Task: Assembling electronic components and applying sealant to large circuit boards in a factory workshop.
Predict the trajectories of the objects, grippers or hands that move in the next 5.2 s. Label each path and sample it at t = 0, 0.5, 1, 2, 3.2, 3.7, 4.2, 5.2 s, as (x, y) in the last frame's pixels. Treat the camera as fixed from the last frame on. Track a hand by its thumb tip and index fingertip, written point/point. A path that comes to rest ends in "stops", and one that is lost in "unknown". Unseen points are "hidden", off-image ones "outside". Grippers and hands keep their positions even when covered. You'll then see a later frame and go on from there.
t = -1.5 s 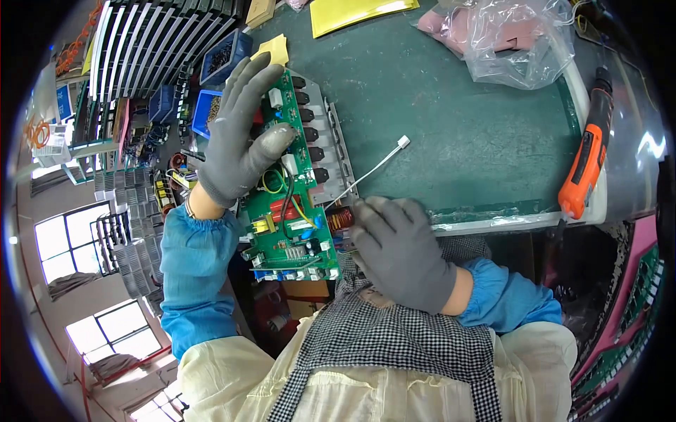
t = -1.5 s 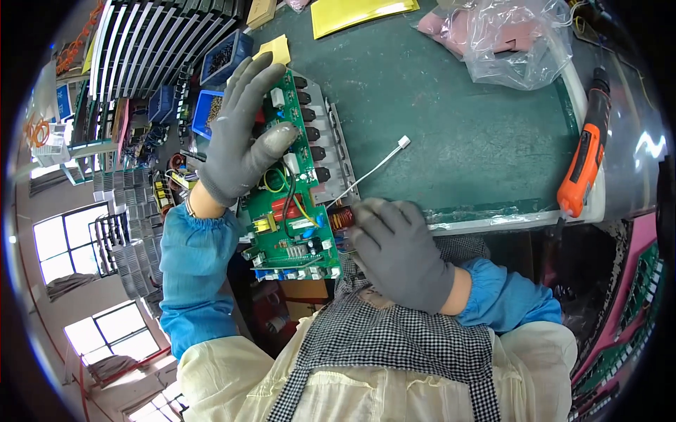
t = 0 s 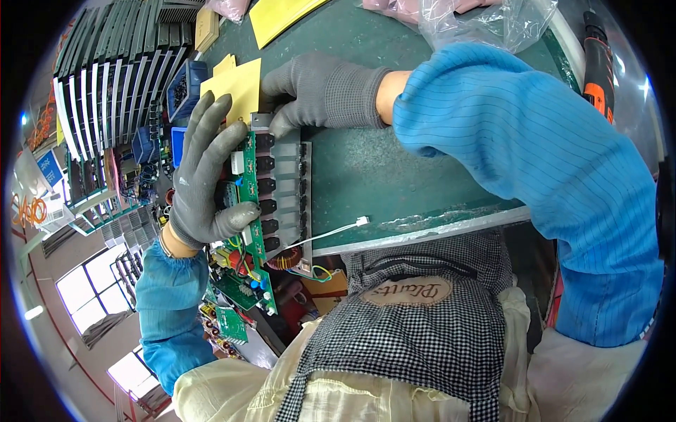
green circuit board assembly with heatsinks and red capacitors: (260, 206) (262, 205) (261, 206) (258, 206) (325, 156) (319, 164) (313, 160) (651, 148)
left hand: (261, 217)/(242, 123) (261, 213)/(240, 123) (261, 214)/(240, 124) (160, 222)/(156, 199) (353, 276)/(351, 237) (204, 199)/(213, 171) (212, 197)/(233, 157) unknown
right hand: (277, 135)/(263, 113) (271, 131)/(266, 115) (272, 130)/(266, 115) (347, 247)/(349, 220) (459, 166)/(444, 144) (389, 242)/(353, 185) (355, 226)/(349, 170) (599, 166)/(644, 193)

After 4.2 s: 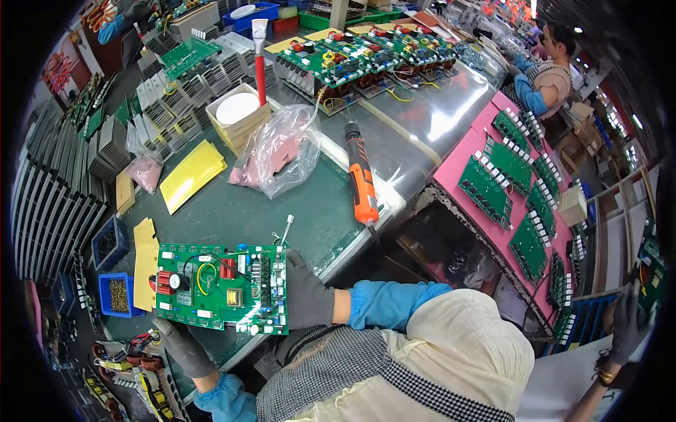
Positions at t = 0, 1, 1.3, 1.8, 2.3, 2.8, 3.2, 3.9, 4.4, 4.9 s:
green circuit board assembly with heatsinks and red capacitors: (220, 286) (426, 159) (411, 151) (414, 120) (413, 113) (452, 91) (468, 85) (463, 85) (472, 83) hidden
left hand: (153, 320)/(161, 296) (384, 91)/(386, 108) (377, 100)/(373, 113) (317, 118)/(328, 122) (282, 157)/(296, 156) (256, 216)/(267, 212) (228, 231)/(239, 230) (231, 222)/(238, 222) (225, 230)/(231, 227) (227, 235)/(235, 230)
right hand: (261, 317)/(245, 279) (390, 201)/(429, 183) (381, 190)/(416, 173) (406, 156)/(430, 154) (396, 148)/(420, 147) (438, 109)/(459, 114) (463, 106)/(476, 112) (442, 99)/(462, 104) (461, 98)/(473, 107) (439, 80)/(445, 85)

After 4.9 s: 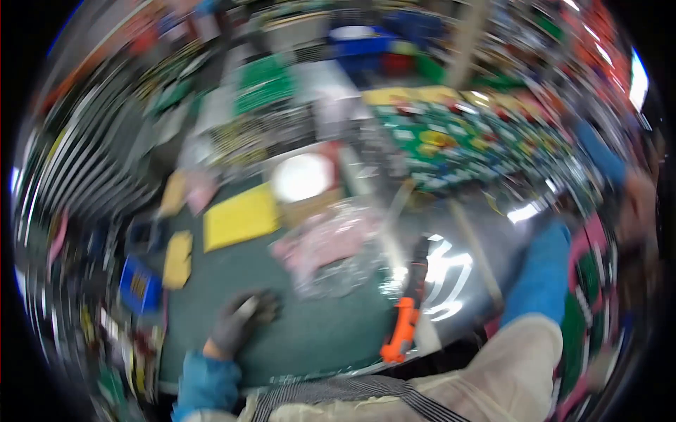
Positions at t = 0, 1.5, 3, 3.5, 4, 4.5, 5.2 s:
long aluminum heatsink: hidden hidden (232, 341) (215, 327) (235, 326) (222, 326) (222, 326)
long aluminum heatsink: hidden hidden (255, 342) (230, 337) (249, 352) (242, 357) (242, 357)
circuit board with yellow transformers and red-black cables: hidden (143, 355) (143, 355) (143, 355) (143, 355) (143, 355) (157, 368)
left hand: (253, 301)/(266, 292) (222, 340)/(223, 325) (268, 403)/(226, 346) (244, 391)/(194, 352) (206, 376)/(206, 320) (164, 357)/(144, 335) (156, 375)/(146, 360)
right hand: (548, 186)/(551, 193) (349, 111)/(365, 81) (274, 402)/(266, 365) (236, 317)/(243, 285) (291, 329)/(293, 297) (306, 362)/(310, 316) (267, 402)/(260, 373)

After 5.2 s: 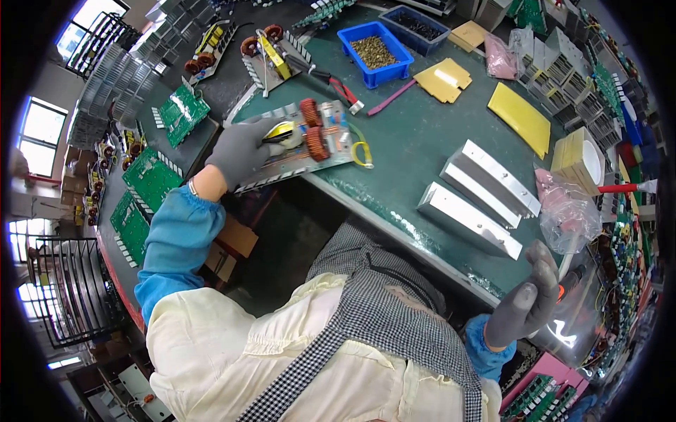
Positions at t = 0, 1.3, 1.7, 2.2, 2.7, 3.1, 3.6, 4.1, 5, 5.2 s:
circuit board with yellow transformers and red-black cables: (292, 141) (316, 154) (315, 153) (335, 157) (320, 154) (318, 153) (320, 162) (326, 149) (337, 148) (336, 147)
left hand: (277, 148)/(280, 124) (334, 71)/(326, 28) (269, 143)/(265, 170) (287, 159)/(269, 184) (292, 174)/(277, 167) (289, 177)/(285, 164) (293, 180)/(298, 137) (289, 163)/(291, 131) (309, 167)/(304, 131) (304, 153)/(302, 130)
right hand: (526, 289)/(536, 258) (335, 156)/(343, 144) (298, 150)/(326, 136) (321, 155)/(340, 143) (329, 161)/(341, 134) (322, 161)/(323, 139) (320, 167)/(310, 139) (330, 157)/(326, 124) (354, 154)/(365, 141) (348, 153)/(358, 137)

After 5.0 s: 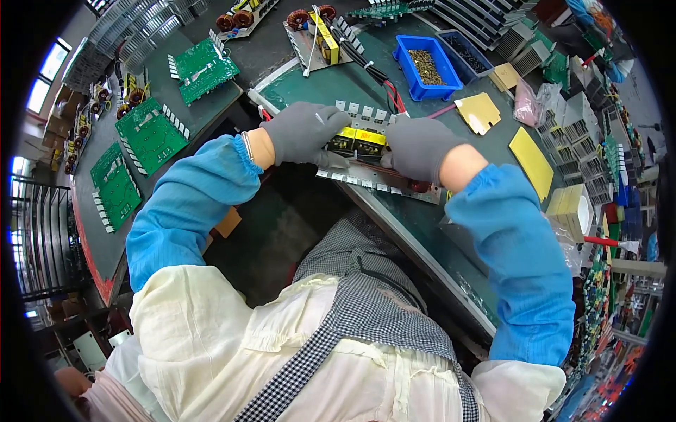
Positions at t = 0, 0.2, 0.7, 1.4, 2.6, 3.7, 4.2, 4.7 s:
circuit board with yellow transformers and red-black cables: (375, 150) (375, 148) (376, 149) (385, 151) (388, 199) (554, 230) (562, 258) (528, 250)
left hand: (339, 160)/(344, 122) (336, 144)/(342, 121) (337, 141)/(343, 121) (353, 158)/(350, 126) (357, 217)/(344, 165) (475, 48)/(513, 115) (559, 203)/(540, 212) (514, 201)/(493, 213)
right hand: (391, 160)/(402, 149) (387, 157)/(399, 145) (382, 164)/(399, 143) (405, 159)/(408, 140) (518, 219)/(493, 184) (603, 290)/(615, 250) (586, 293)/(574, 292) (557, 271)/(549, 281)

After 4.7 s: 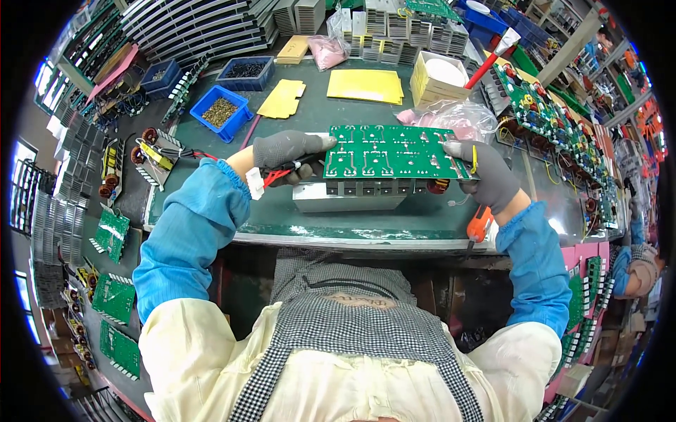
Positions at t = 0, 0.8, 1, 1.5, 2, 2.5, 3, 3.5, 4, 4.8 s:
long aluminum heatsink: (346, 198) (314, 189) (317, 185) (319, 186) (312, 185) (308, 186) stops
circuit board with yellow transformers and red-black cables: (393, 156) (388, 163) (388, 165) (385, 167) stops
left hand: (335, 136)/(327, 163) (315, 208)/(311, 175) (319, 206)/(318, 181) (310, 201)/(319, 165) (309, 200)/(326, 168) (307, 201)/(328, 171) (309, 199)/(332, 173) stops
right hand: (449, 141)/(452, 157) (442, 154)/(437, 160) (438, 165)/(431, 169) (445, 169)/(438, 161) stops

